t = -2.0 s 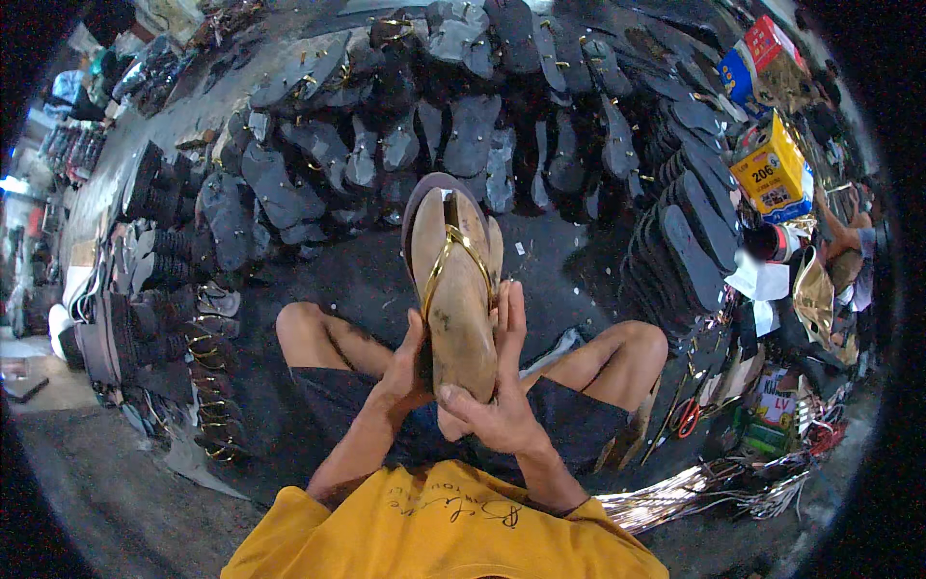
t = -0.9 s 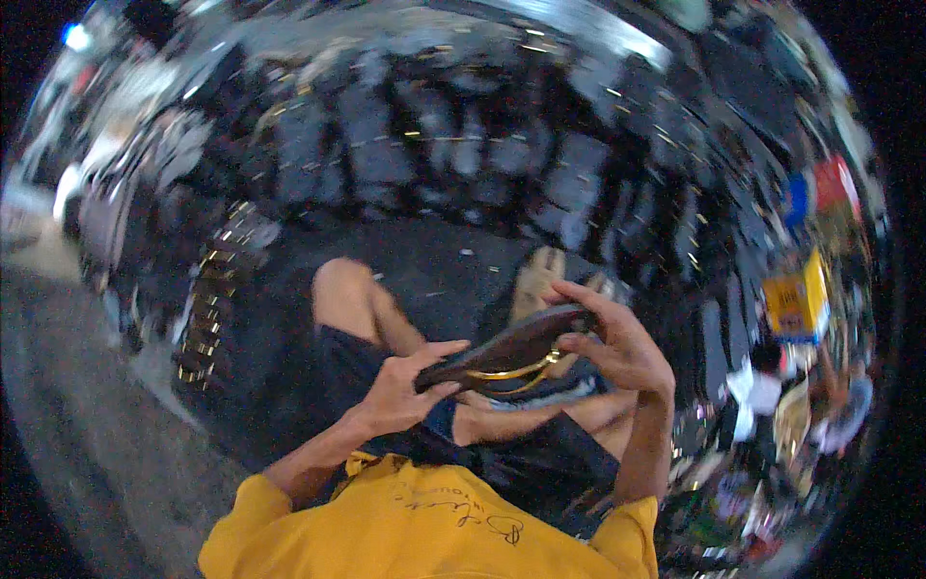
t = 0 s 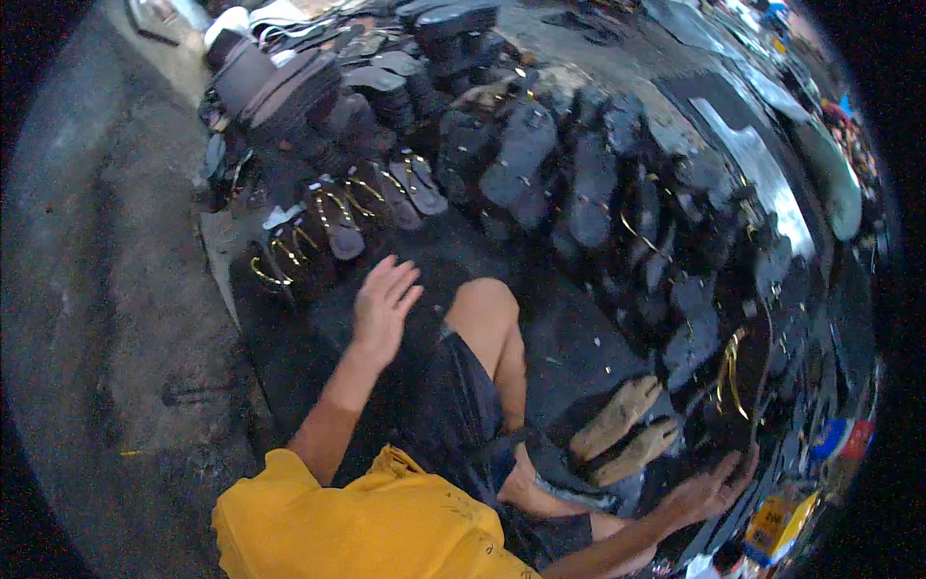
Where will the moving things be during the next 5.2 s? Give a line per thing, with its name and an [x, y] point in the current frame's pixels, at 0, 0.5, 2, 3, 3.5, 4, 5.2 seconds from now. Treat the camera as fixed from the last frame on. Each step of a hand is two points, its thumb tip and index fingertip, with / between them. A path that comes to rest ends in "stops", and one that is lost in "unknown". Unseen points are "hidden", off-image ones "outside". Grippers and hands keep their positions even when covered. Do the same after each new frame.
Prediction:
wooden shoe last: [615, 418] [615, 418] [594, 439] [534, 443] [532, 486] [606, 459] [584, 387]
brown flip-flop with gold straps: [741, 382] [645, 482] [609, 348] [568, 446] [565, 483] [626, 451] [614, 382]
left hand: [395, 276]/[396, 264] [598, 481]/[637, 468] [616, 301]/[630, 253] [535, 431]/[538, 442] [509, 528]/[537, 484] [596, 483]/[597, 443] [544, 381]/[553, 370]
right hand: [727, 440]/[743, 427] [628, 473]/[664, 455] [557, 502]/[607, 469] [561, 485]/[543, 468] [516, 516]/[504, 516] [506, 505]/[606, 479] [534, 433]/[612, 427]

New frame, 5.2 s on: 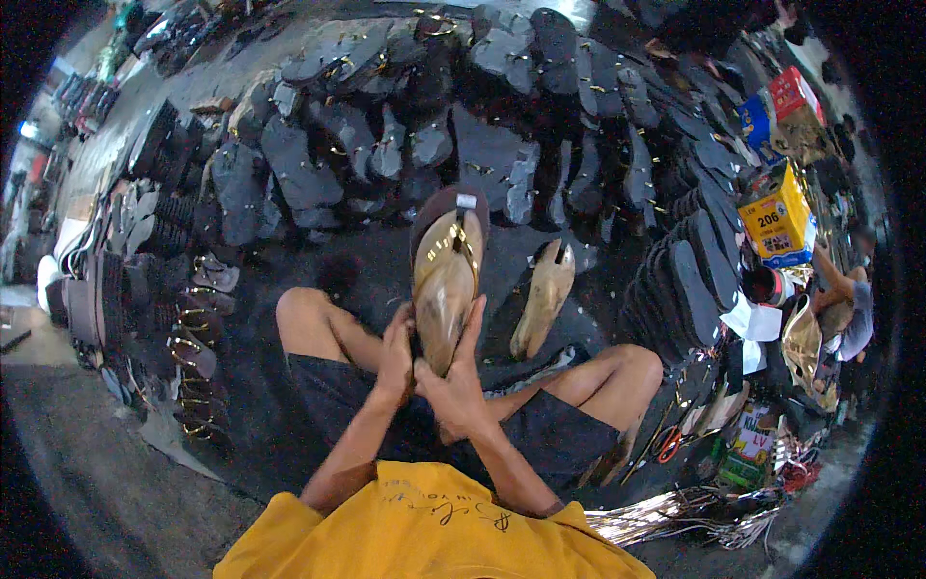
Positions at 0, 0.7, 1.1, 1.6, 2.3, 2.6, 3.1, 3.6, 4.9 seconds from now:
wooden shoe last: [544, 300] [544, 300] [544, 300] [544, 300] [544, 300] [544, 300] [544, 300] [549, 320] [420, 359]
wooden shoe last: [446, 294] [512, 279] stops
brown flip-flop with gold straps: [447, 272] [429, 327] [403, 360] [199, 389] stops
brown flip-flop with gold straps: hidden hidden hidden [488, 154] [462, 342] [499, 386] [489, 392] [380, 269] [445, 341]
left hand: [403, 320]/[412, 303] [397, 374]/[375, 322] [373, 396]/[367, 369] [207, 394]/[209, 402] [440, 359]/[453, 319] [485, 402]/[487, 348] [461, 400]/[481, 383] [322, 215]/[320, 187] [372, 350]/[417, 344]
right hand: [420, 370]/[487, 307] [472, 340]/[478, 281] [439, 327]/[437, 312] [490, 192]/[514, 171] [510, 333]/[525, 297] [511, 387]/[519, 354] [504, 388]/[518, 338] [562, 371]/[574, 335] [474, 382]/[454, 386]

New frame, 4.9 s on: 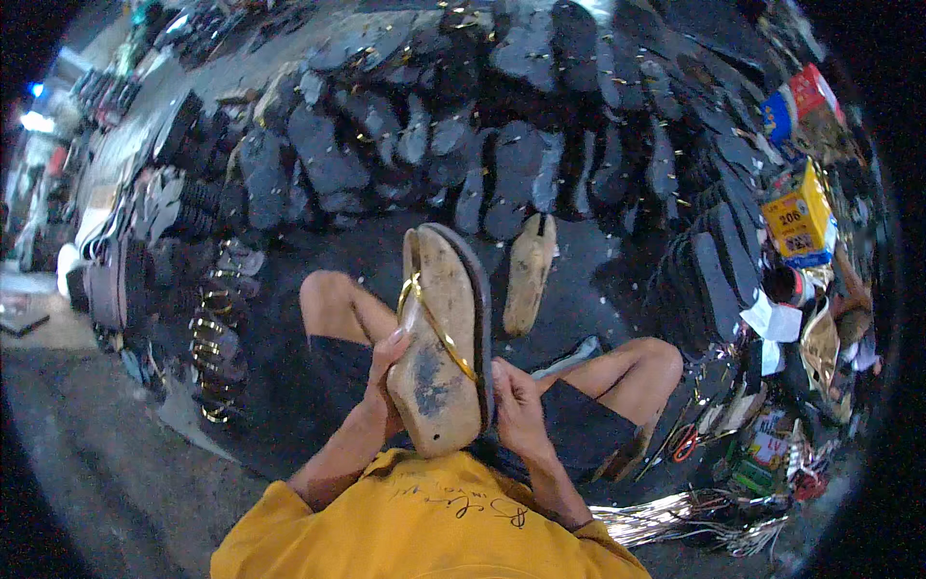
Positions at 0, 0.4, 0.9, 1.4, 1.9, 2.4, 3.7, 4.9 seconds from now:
wooden shoe last: [438, 345] [449, 361] [498, 307] [513, 338] [498, 291] [588, 278] stops
brown flip-flop with gold straps: [463, 326] [480, 337] [500, 289] [477, 319] [495, 274] [473, 274] [214, 291] [231, 269]
brown flip-flop with gold straps: hidden hidden hidden hidden [521, 161] [521, 161] [517, 175] [493, 359]
left hand: [390, 333]/[436, 329] [396, 408]/[463, 345] [487, 324]/[484, 296] [454, 384]/[470, 387] [457, 308]/[504, 309] [431, 293]/[495, 303] [224, 297]/[228, 294] [482, 400]/[480, 336]
right hand: [490, 367]/[471, 371] [480, 410]/[467, 426] [453, 414]/[530, 328] [502, 461]/[532, 347] [468, 382]/[555, 304] [562, 299]/[610, 250] [492, 231]/[518, 199] [501, 386]/[516, 351]

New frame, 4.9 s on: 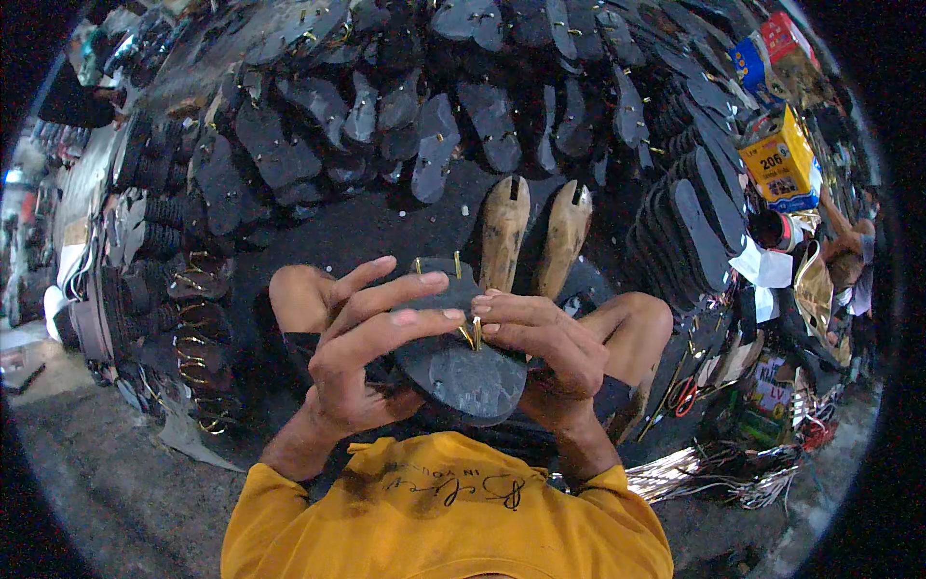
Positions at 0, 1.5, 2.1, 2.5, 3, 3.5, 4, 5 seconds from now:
wooden shoe last: [503, 234] [429, 275] [419, 334] [463, 328] [497, 283] [513, 290] [452, 248] [521, 225]
brown flip-flop with gold straps: [453, 345] [388, 259] [437, 314] [479, 305] [465, 259] [470, 270] [438, 231] [450, 305]
left hand: [455, 386]/[439, 318] [376, 201]/[385, 169] [374, 329]/[416, 326] [454, 389]/[431, 293] [430, 291]/[432, 307] [444, 303]/[445, 313] [415, 281]/[429, 263] [414, 349]/[415, 308]
right hand: [476, 366]/[487, 327] [439, 340]/[453, 280] [465, 342]/[440, 363] [467, 345]/[437, 343] [479, 384]/[475, 306] [518, 364]/[504, 316] [428, 328]/[493, 244] [505, 278]/[499, 250]

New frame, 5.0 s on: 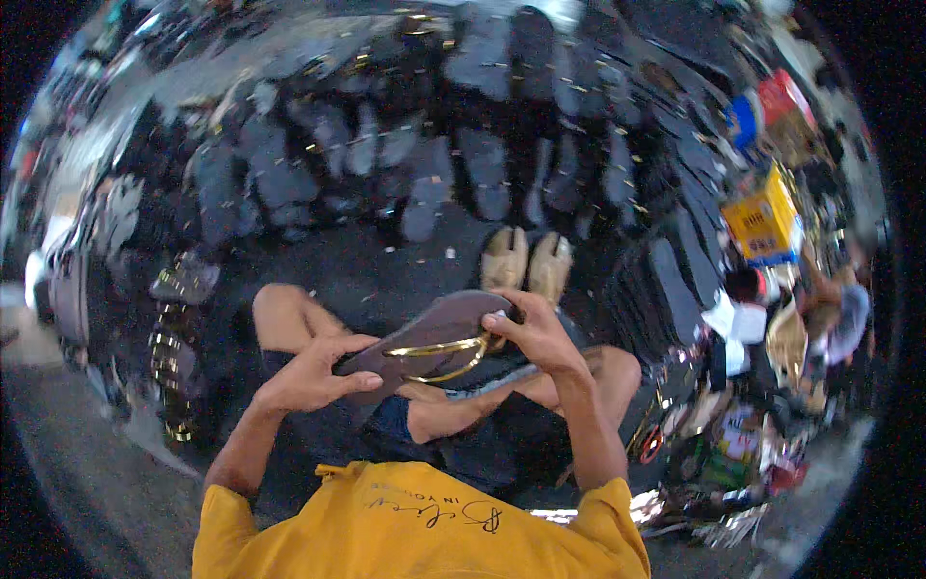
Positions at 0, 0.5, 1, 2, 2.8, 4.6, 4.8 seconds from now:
wooden shoe last: [503, 262] [503, 262] [503, 262] [503, 262] [411, 349] [447, 391] [436, 339]
brown flip-flop with gold straps: [428, 345] [165, 331] [172, 320] stops
brown flip-flop with gold straps: hidden [617, 190] [389, 280] [456, 384] [322, 252] [456, 369] [425, 320]
left hand: [389, 382]/[393, 342] [184, 338]/[182, 340] [317, 311]/[294, 240] [420, 400]/[440, 385] [313, 206]/[319, 170] [414, 453]/[430, 351] [447, 353]/[426, 315]
right hand: [482, 323]/[479, 296] [639, 188]/[651, 176] [503, 324]/[507, 297] [457, 401]/[463, 352] [452, 419]/[452, 356] [453, 405]/[448, 390] [462, 390]/[488, 349]

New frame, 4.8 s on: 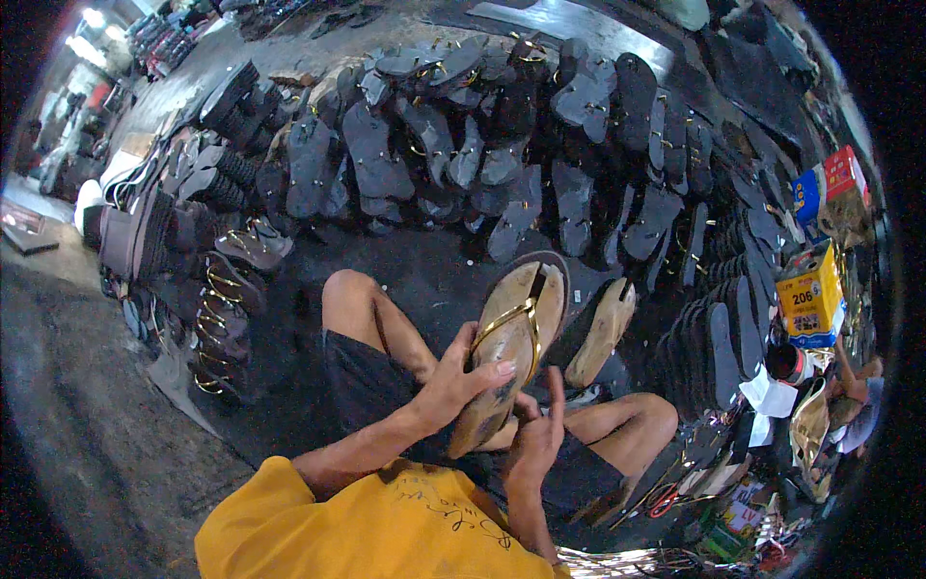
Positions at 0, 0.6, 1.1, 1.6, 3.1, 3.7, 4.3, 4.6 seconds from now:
wooden shoe last: [506, 355] [547, 391] [540, 321] [504, 367] [569, 321] stops
brown flip-flop with gold straps: [518, 333] [517, 370] [531, 303] [429, 242] [187, 321] [225, 315] stops
brown flip-flop with gold straps: hidden hidden hidden hidden [667, 228] [550, 287] [504, 345] [500, 367]
left hand: [515, 369]/[495, 331] [489, 391]/[479, 400] [484, 345]/[497, 352] [379, 262]/[384, 240] [207, 349]/[204, 341] [370, 321]/[354, 269] [494, 364]/[497, 341] [495, 383]/[492, 355]
right hand: [516, 408]/[545, 374] [590, 440]/[545, 391] [491, 386]/[573, 323] [487, 395]/[540, 354] [650, 246]/[651, 225] [602, 340]/[614, 318] [522, 371]/[535, 353] [519, 383]/[541, 344]

